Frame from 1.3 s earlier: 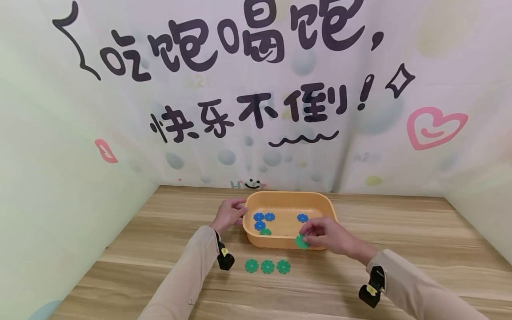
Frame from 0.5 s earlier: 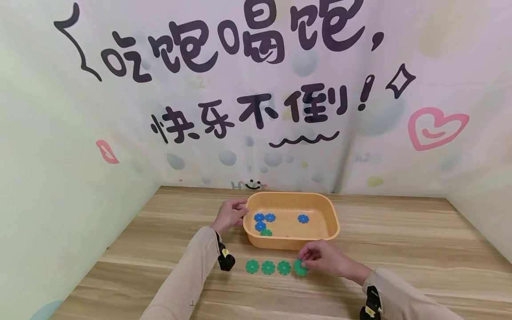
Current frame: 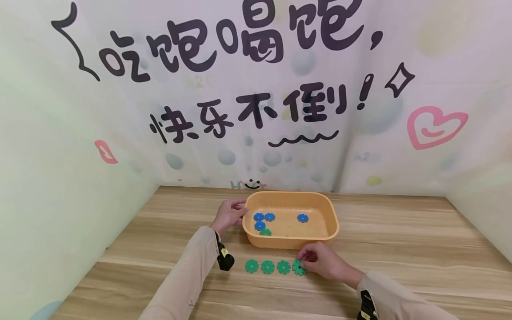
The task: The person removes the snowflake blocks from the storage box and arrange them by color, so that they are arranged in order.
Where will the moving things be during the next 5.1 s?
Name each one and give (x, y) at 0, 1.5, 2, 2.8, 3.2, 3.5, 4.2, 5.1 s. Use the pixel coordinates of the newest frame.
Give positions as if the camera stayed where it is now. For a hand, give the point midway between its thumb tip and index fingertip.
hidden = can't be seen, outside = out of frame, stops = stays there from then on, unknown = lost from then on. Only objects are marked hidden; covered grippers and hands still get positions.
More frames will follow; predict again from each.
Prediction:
green snowflake block: (266, 232) (266, 232) (266, 232) (266, 232) (266, 232) (264, 231) (266, 231) (280, 223)
right hand: (298, 262) (302, 254) (280, 230) (262, 223) (262, 227) (264, 232) (266, 230) (279, 221)

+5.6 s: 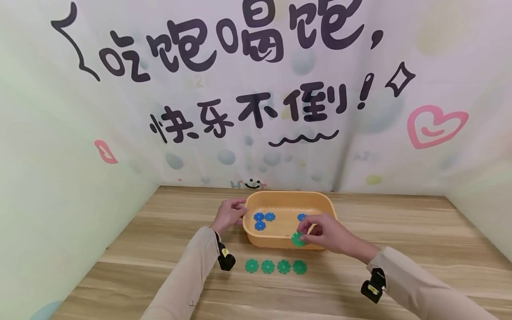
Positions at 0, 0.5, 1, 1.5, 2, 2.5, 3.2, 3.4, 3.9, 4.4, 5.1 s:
green snowflake block: (298, 238) (312, 266) (318, 267) stops
right hand: (298, 237) (311, 262) (316, 263) (315, 262) (315, 263) (317, 259) (307, 216) (304, 209) (298, 209) (297, 212) (299, 220)

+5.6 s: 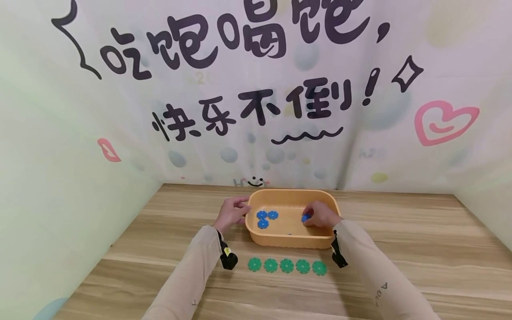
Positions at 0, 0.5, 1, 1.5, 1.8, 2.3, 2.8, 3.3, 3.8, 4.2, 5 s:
blue snowflake block: (305, 219) (307, 217) (299, 213) (292, 218) (288, 225) (276, 252) (259, 272) (255, 277) (254, 281) stops
right hand: (302, 220) (304, 220) (297, 211) (289, 217) (285, 223) (272, 249) (257, 269) (252, 273) (249, 276) (250, 276) (257, 222)

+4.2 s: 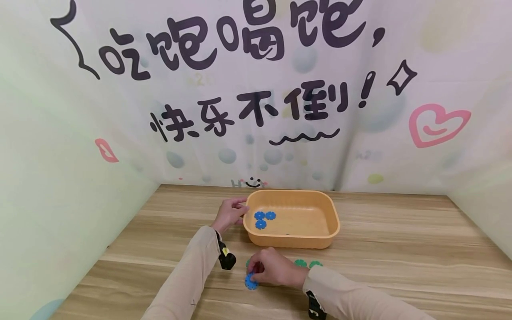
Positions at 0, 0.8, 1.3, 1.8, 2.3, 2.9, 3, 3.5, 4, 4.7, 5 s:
right hand: (248, 276) (255, 222) (261, 212) (259, 219) (259, 223) (259, 226) (258, 227) (258, 228) (258, 228) (260, 227) (261, 223)

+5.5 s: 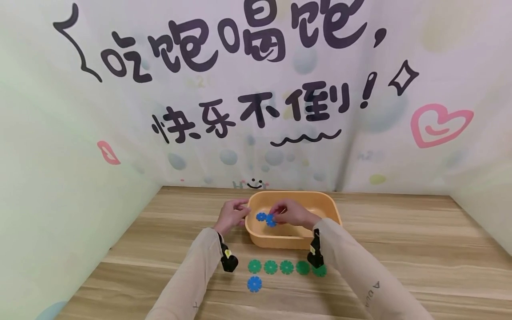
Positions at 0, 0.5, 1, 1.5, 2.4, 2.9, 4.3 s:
blue snowflake block: (271, 220) (274, 232) (276, 266) (274, 278) (272, 283) stops
right hand: (271, 218) (274, 228) (274, 262) (272, 273) (270, 277) (271, 271) (269, 201)

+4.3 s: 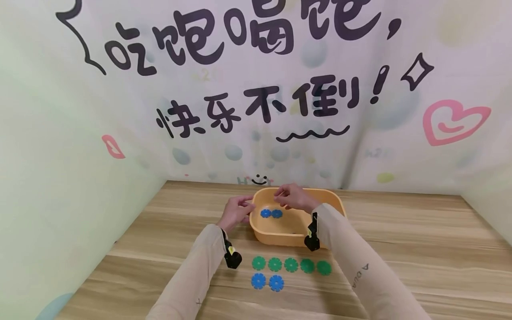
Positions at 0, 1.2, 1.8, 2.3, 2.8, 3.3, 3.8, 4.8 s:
blue snowflake block: (277, 213) (275, 215) (274, 221) (275, 225) (277, 224) (278, 220) (284, 222) (294, 275)
right hand: (274, 198) (273, 214) (274, 221) (277, 225) (280, 222) (278, 217) (284, 218) (292, 270)

